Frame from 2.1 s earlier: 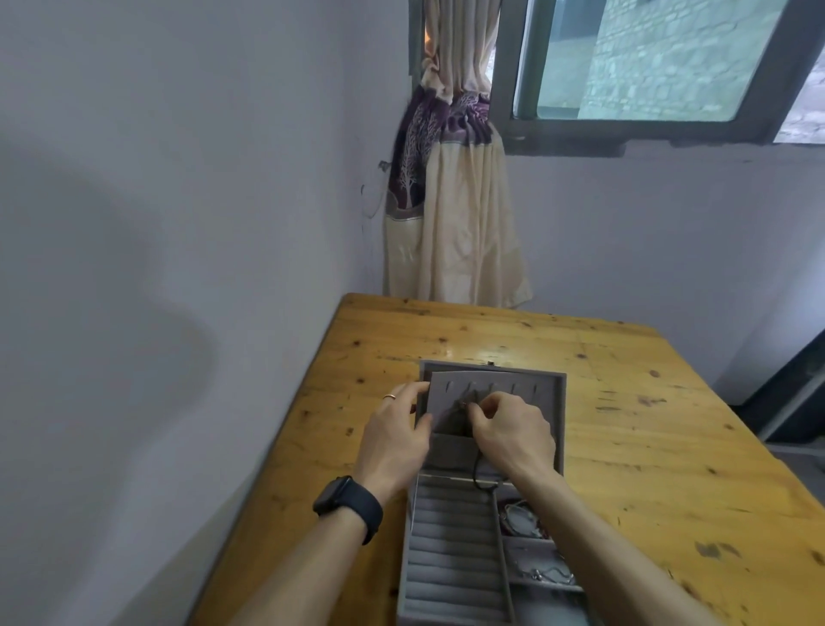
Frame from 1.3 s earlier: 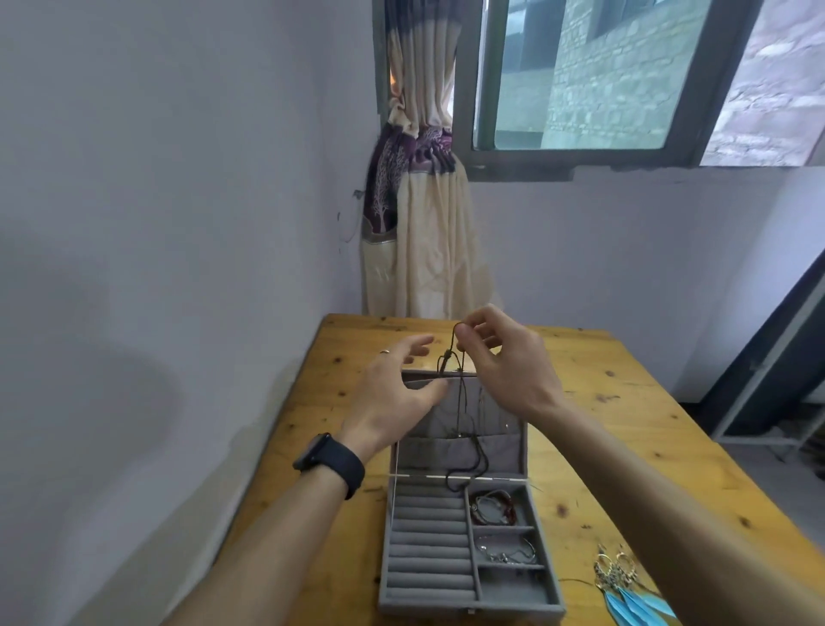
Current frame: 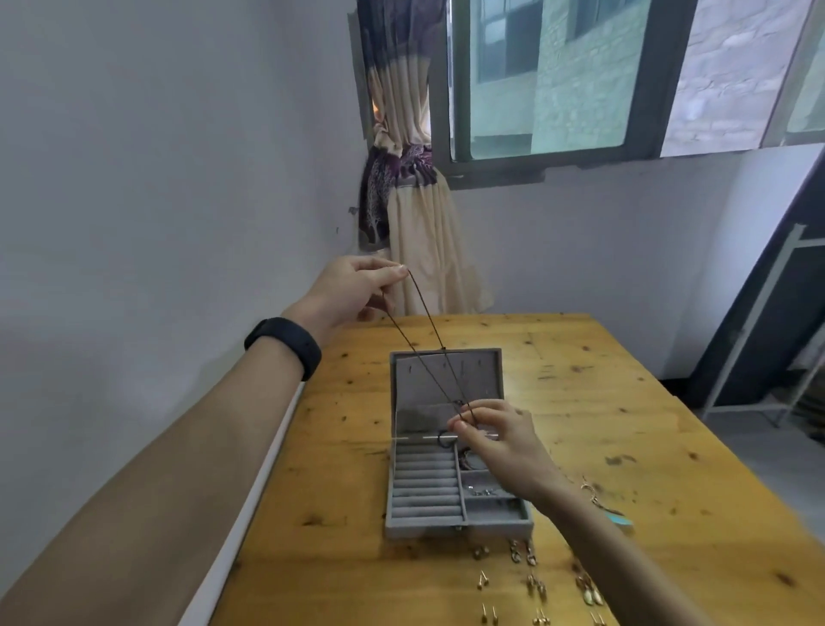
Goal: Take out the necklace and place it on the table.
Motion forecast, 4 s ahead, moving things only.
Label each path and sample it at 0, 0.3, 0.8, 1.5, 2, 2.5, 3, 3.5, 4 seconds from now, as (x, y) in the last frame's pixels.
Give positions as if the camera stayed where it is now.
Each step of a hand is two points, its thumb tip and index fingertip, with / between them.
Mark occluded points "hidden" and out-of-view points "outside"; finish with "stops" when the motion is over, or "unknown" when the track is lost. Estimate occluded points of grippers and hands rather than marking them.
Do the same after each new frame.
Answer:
cord necklace with white disc pendant: (432, 352) (442, 378) (500, 449) (670, 496) (642, 516) (644, 511) (646, 517) (651, 507) (662, 537)
left hand: (406, 267)/(407, 275) (398, 293)/(400, 302) (440, 357)/(440, 362) (615, 400)/(612, 401) (609, 425)/(602, 418) (611, 426)/(606, 414) (618, 452)/(613, 433) (605, 447)/(616, 427) (486, 445)/(493, 421)
right hand: (455, 423)/(446, 426) (493, 462)/(476, 459) (576, 547)/(564, 532) (758, 611)/(758, 602) (701, 602)/(707, 605) (696, 605)/(712, 599) (698, 606)/(709, 604) (694, 603)/(710, 585) (537, 461)/(543, 441)

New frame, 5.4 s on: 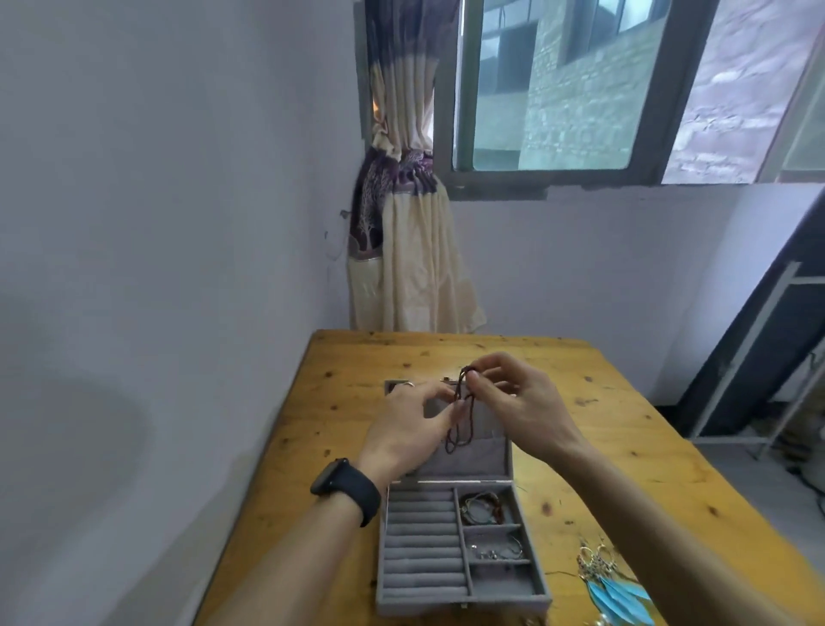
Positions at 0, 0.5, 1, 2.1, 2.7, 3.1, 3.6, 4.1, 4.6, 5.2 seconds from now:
dark red braided necklace: (462, 407) (562, 426) (614, 518) (715, 575) (696, 557) (697, 570) (704, 579) stops
left hand: (467, 399)/(461, 387) (492, 445)/(488, 444) (693, 468)/(674, 472) (665, 487)/(660, 484) (653, 476)/(658, 475) (651, 480)/(656, 482) (653, 484)/(659, 479) (521, 486)/(528, 471) (436, 397)/(434, 360) (434, 396)/(431, 374)
right hand: (469, 374)/(467, 375) (583, 417)/(576, 422) (631, 522)/(615, 531) outside outside outside outside (569, 548)/(570, 517) (469, 417)/(477, 411) (471, 413)/(477, 420)

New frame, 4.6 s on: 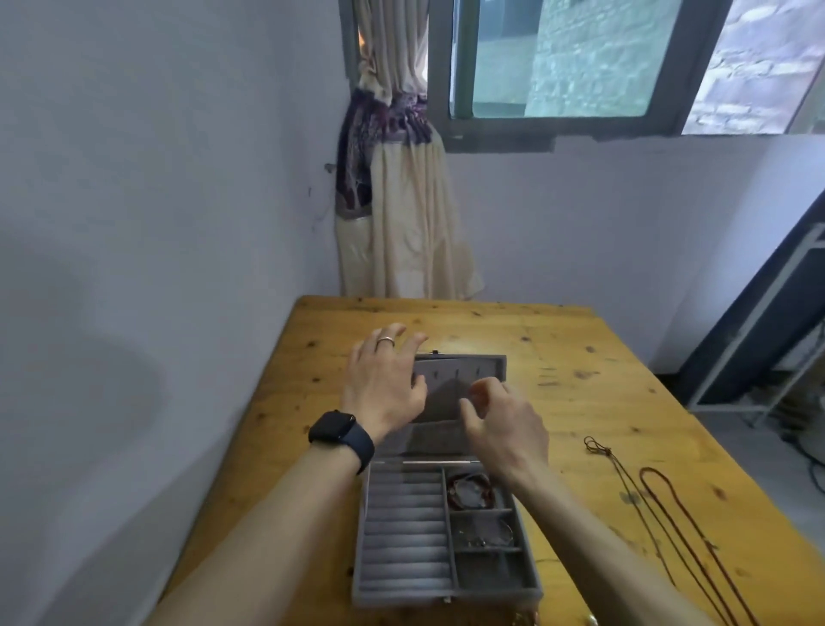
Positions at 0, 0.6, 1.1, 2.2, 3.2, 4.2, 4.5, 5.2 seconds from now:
thin chain with silver antler pendant: hidden hidden (469, 369) (457, 396) (570, 421) (764, 574) (745, 573) (750, 580)
left hand: (423, 373)/(422, 332) (421, 372)/(419, 347) (422, 371)/(420, 342) (420, 371)/(428, 339) (572, 343)/(574, 363) (732, 503)/(719, 505) (719, 499)/(712, 496) (714, 506)/(719, 507)
right hand: (459, 395)/(469, 389) (462, 391)/(469, 397) (465, 360)/(463, 368) (458, 340)/(466, 334) (593, 505)/(573, 507) outside outside outside

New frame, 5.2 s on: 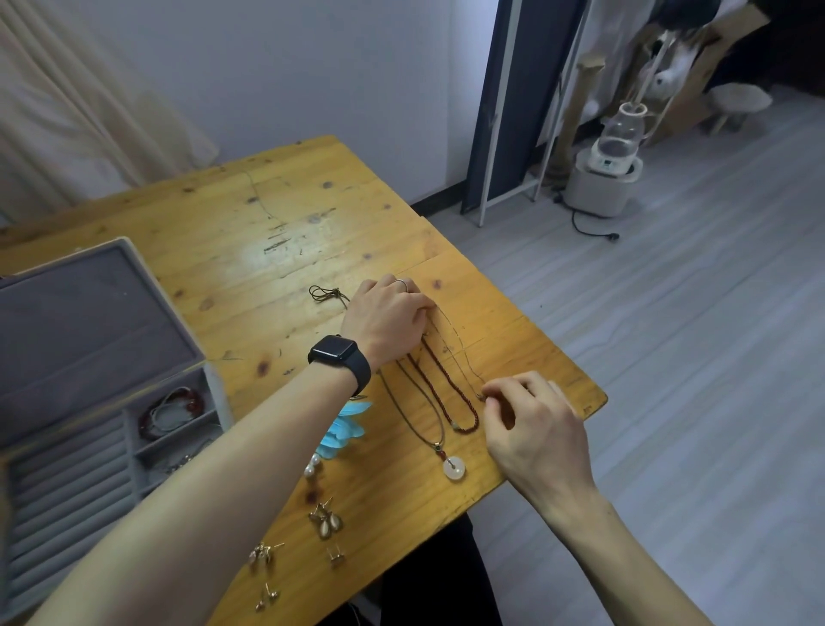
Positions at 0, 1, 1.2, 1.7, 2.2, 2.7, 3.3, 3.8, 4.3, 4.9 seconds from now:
thin chain with pale oval pendant: hidden hidden hidden hidden hidden (43, 275) outside outside outside (133, 292)
left hand: (423, 301)/(435, 298) (392, 291)/(405, 282) (325, 296)/(339, 282) (11, 344)/(8, 300) outside outside outside outside outside (35, 150)/(42, 185)
right hand: (492, 402)/(484, 395) (491, 409)/(484, 393) (420, 383)/(414, 363) (150, 350)/(157, 324) (111, 293)/(128, 295) (84, 268)/(87, 275) outside outside outside (267, 375)/(258, 368)

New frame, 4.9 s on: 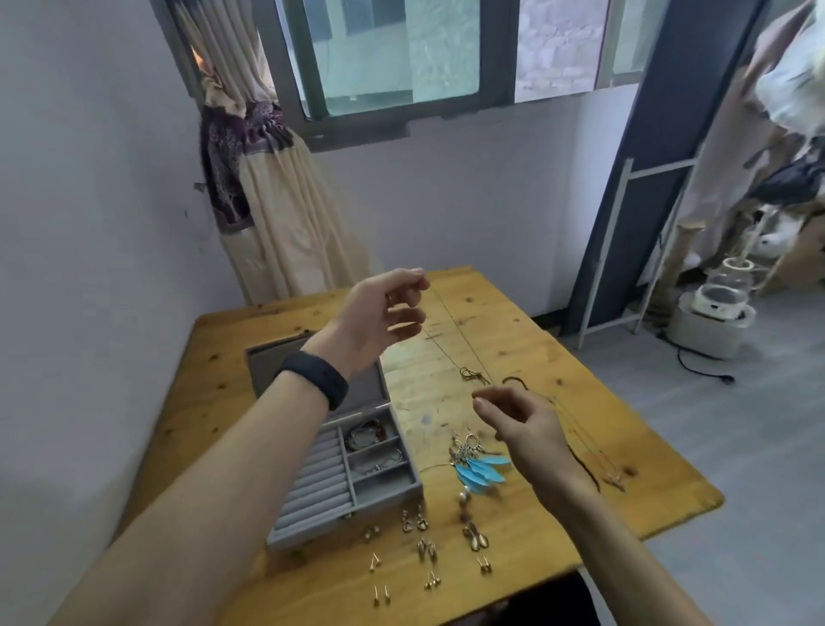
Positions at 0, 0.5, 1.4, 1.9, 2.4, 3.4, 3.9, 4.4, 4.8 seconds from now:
thin chain with pale oval pendant: (458, 338) (540, 376) (586, 367) (599, 405) (599, 418) (607, 424) (580, 417) stops
left hand: (425, 277)/(427, 291) (513, 298)/(521, 305) (567, 300)/(574, 309) (566, 343)/(566, 352) (567, 359)/(569, 365) (571, 382)/(574, 377) (518, 385)/(523, 358) (330, 460)/(327, 432) (309, 478)/(312, 458)
right hand: (477, 403)/(471, 397) (580, 459)/(586, 464) (593, 417)/(583, 450) (627, 452)/(629, 459) (635, 464)/(637, 467) (646, 476)/(649, 473) (580, 459)/(585, 441) (402, 466)/(399, 452) (363, 423)/(386, 423)

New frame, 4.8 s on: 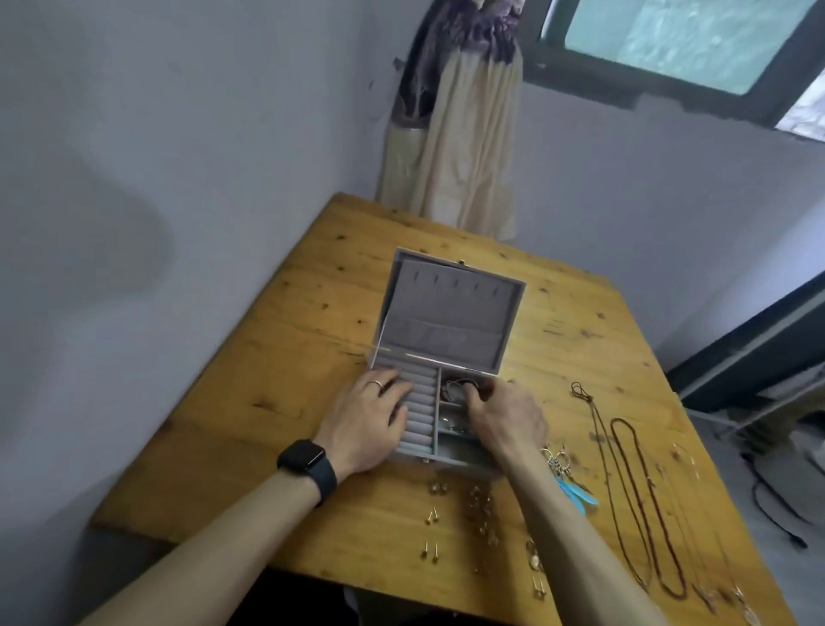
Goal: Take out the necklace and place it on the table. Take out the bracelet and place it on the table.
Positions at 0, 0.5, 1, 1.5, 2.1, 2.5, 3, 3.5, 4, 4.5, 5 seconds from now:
thin cord bracelet with red charm: (460, 388) (505, 381) (546, 448) (548, 472) (351, 473) (364, 488) (370, 479) stops
red beaded bracelet: (455, 394) (455, 394) (464, 395) (470, 382) (304, 477) (295, 470) (304, 469) (318, 466) hidden hidden hidden
silver bracelet: (454, 425) (454, 425) (454, 425) (454, 425) (454, 425) (454, 425) (454, 425) (454, 425) (449, 420) (476, 404) (509, 395)
left hand: (404, 403)/(407, 383) (425, 393)/(424, 382) (449, 381)/(448, 384) (468, 366)/(469, 366) (304, 449)/(308, 452) (308, 483)/(310, 436) (314, 486)/(320, 433) (345, 443)/(354, 406) (391, 411)/(401, 395) (392, 409)/(404, 392) (492, 395)/(496, 363)
right hand: (468, 380)/(484, 392) (524, 375)/(518, 375) (572, 446)/(565, 442) (573, 471)/(568, 465) (357, 465)/(361, 458) (364, 491)/(389, 470) (356, 505)/(376, 490) (433, 458)/(440, 441) (449, 409)/(453, 414) (486, 390)/(481, 399) (522, 373)/(511, 379)

